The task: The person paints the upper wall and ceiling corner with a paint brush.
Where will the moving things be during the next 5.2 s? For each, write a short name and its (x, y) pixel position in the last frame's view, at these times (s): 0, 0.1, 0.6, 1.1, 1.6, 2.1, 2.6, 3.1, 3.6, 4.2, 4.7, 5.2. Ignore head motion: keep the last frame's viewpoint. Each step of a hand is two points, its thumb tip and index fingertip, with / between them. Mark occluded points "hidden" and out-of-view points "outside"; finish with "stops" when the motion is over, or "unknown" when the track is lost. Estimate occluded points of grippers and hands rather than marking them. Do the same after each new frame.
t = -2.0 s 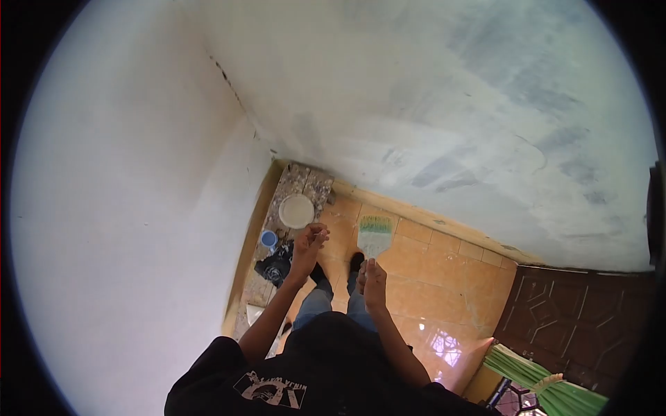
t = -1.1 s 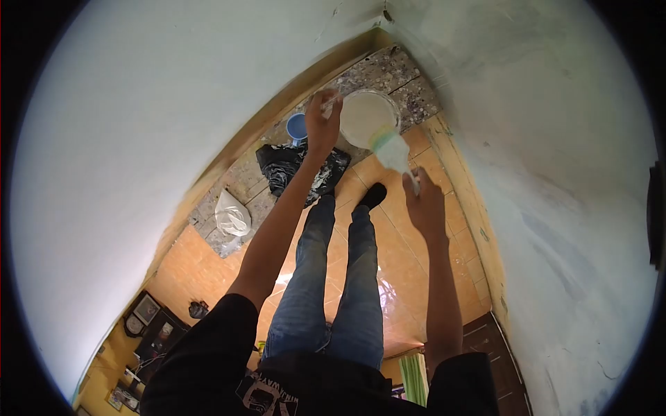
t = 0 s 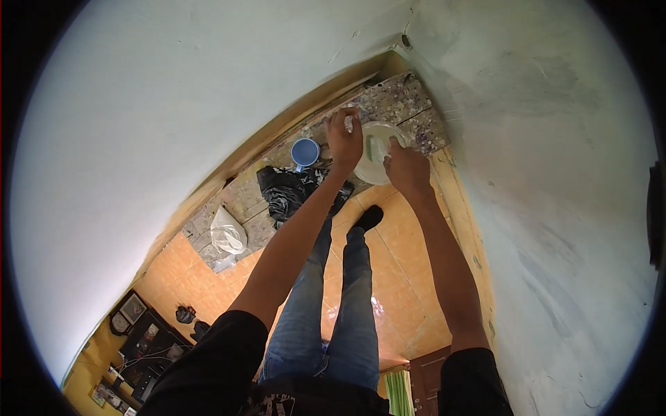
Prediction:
wide paint brush with yellow-green bristles: (382, 151) (381, 149) (380, 148) (373, 148) (374, 148) (375, 146) (380, 148) (380, 148) (386, 147) (379, 155) (390, 170) (426, 173)
left hand: (354, 118)/(355, 113) (355, 117)/(355, 111) (355, 119)/(354, 114) (355, 118)/(353, 114) (354, 118)/(353, 115) (355, 118)/(353, 116) (356, 120)/(354, 117) (354, 120)/(352, 116) (354, 119)/(354, 116) (354, 120)/(351, 112) (358, 122)/(358, 118) (345, 139)/(344, 137)
right hand: (389, 161)/(395, 144) (388, 158)/(395, 143) (388, 153)/(389, 144) (380, 148)/(379, 140) (383, 147)/(383, 140) (385, 146)/(384, 137) (386, 149)/(385, 141) (382, 150)/(382, 144) (387, 146)/(386, 136) (386, 161)/(394, 150) (398, 194)/(400, 204) (415, 199)/(408, 197)

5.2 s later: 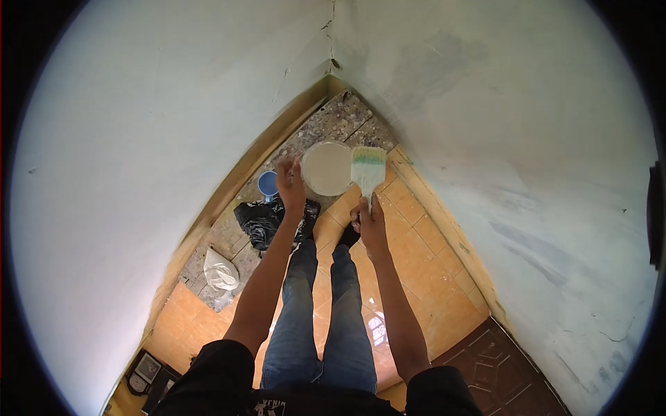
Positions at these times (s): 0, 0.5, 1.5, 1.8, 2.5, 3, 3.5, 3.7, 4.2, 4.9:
wide paint brush with yellow-green bristles: (367, 173) (419, 191) (525, 401) (560, 410) hidden hidden hidden hidden hidden hidden
left hand: (295, 163)/(295, 161) (308, 253)/(309, 250) (481, 357)/(481, 346) (539, 387)/(541, 379) (548, 363)/(548, 357) (577, 353)/(575, 347) (575, 353)/(575, 348) (572, 357)/(571, 352) (570, 359)/(568, 352) (570, 364)/(570, 358)
right hand: (363, 197)/(358, 198) (404, 231)/(394, 236) outside outside unknown

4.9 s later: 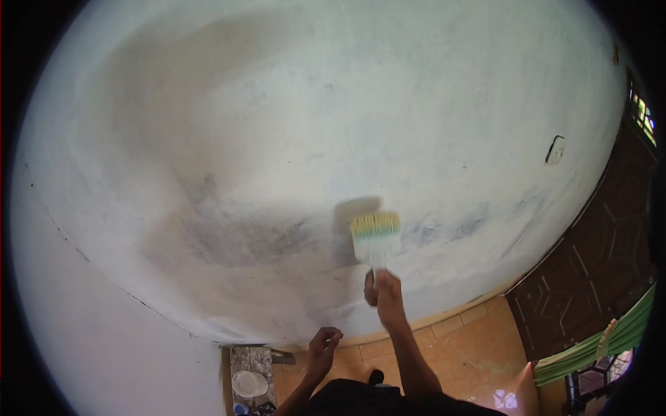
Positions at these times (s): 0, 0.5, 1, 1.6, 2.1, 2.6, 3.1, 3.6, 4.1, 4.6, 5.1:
wide paint brush with yellow-green bristles: (376, 241) (362, 274) (346, 290) (378, 273) (384, 280) (390, 280) (395, 279) (385, 278) (383, 276) (396, 264) (401, 254)
left hand: (338, 336)/(338, 334) (322, 325)/(322, 322) (325, 320)/(326, 318) (335, 320)/(335, 317) (365, 308)/(365, 306) (369, 315)/(369, 313) (388, 307)/(387, 305) (382, 311)/(382, 309) (378, 310)/(377, 309) (384, 312)/(383, 310) (383, 316)/(381, 313)
right hand: (379, 269)/(372, 290) (365, 295)/(362, 314) (354, 309)/(353, 326) (381, 293)/(378, 312) (391, 295)/(391, 314) (401, 297)/(400, 313) (401, 295)/(400, 311) (392, 295)/(391, 309) (390, 293)/(390, 307) (401, 282)/(398, 299) (408, 271)/(404, 289)

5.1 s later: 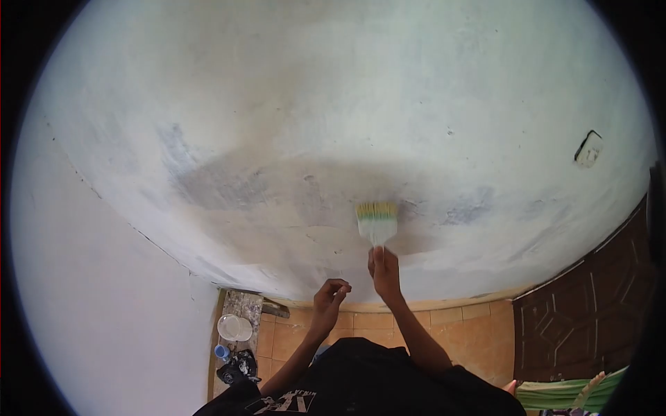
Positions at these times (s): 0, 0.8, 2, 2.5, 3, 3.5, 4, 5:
wide paint brush with yellow-green bristles: (377, 225) (375, 244) (375, 219) (378, 217) (375, 234) (371, 220) (360, 225) (330, 218)
left hand: (345, 288)/(345, 285) (341, 281)/(342, 280) (335, 277)/(339, 275) (340, 277)/(343, 274) (339, 277)/(342, 275) (329, 279)/(332, 277) (315, 283)/(318, 281) (296, 275)/(299, 275)
right hand: (379, 246)/(373, 265) (377, 268)/(372, 287) (371, 245)/(363, 263) (374, 244)/(366, 261) (374, 256)/(364, 273) (368, 249)/(361, 266) (357, 250)/(350, 270) (328, 246)/(319, 266)

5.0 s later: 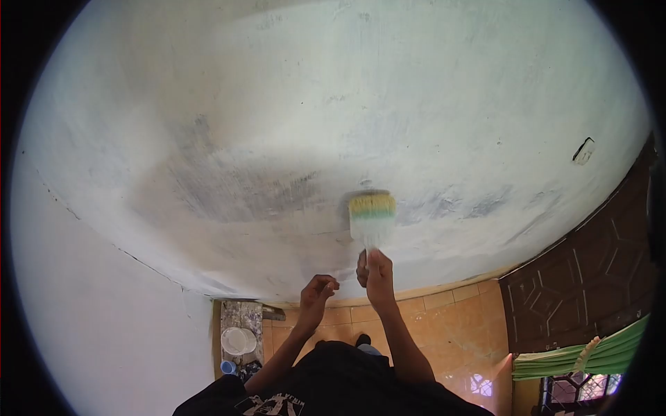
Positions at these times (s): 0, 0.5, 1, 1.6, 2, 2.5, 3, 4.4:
wide paint brush with yellow-green bristles: (371, 222) (377, 206) (409, 213) (407, 221) (449, 209) (453, 226) (450, 221) (437, 248)
left hand: (332, 284)/(335, 282) (332, 288)/(334, 286) (336, 287)/(338, 287) (362, 289)/(364, 288) (366, 291)/(367, 290) (386, 283)/(386, 282) (391, 284)/(392, 284) (406, 284)/(406, 282)
right hand: (374, 251)/(364, 271) (374, 238)/(363, 260) (405, 240)/(394, 263) (405, 244)/(395, 263) (444, 236)/(433, 257) (451, 249)/(443, 270) (451, 244)/(444, 264) (441, 262)/(434, 281)

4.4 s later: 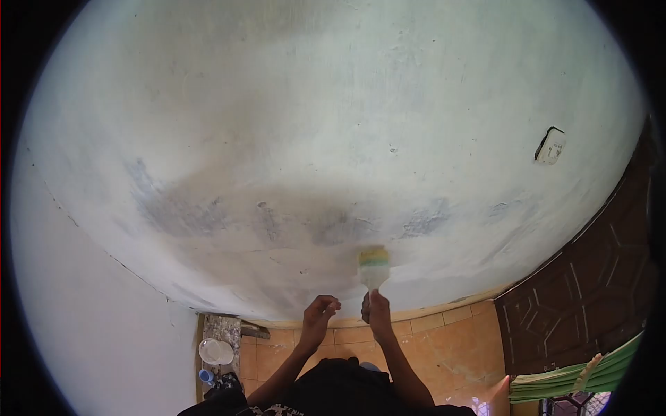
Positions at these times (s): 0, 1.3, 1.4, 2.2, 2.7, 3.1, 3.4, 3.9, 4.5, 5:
wide paint brush with yellow-green bristles: (374, 269) (397, 230) (389, 246) (405, 263) (408, 263) (401, 257) (423, 225) (433, 237) (411, 242) (409, 241)
left hand: (334, 304)/(336, 303) (348, 304)/(350, 302) (347, 302)/(349, 301) (356, 302)/(357, 302) (358, 293)/(360, 293) (356, 296)/(358, 295) (373, 292)/(374, 292) (374, 294)/(375, 293) (381, 287)/(383, 287) (378, 277)/(380, 277)
right hand: (377, 284)/(370, 304) (397, 253)/(387, 273) (390, 265)/(381, 282) (406, 280)/(398, 295) (407, 279)/(399, 295) (399, 274)/(394, 290) (421, 252)/(411, 269) (429, 259)/(419, 277) (412, 261)/(403, 276) (407, 260)/(399, 272)

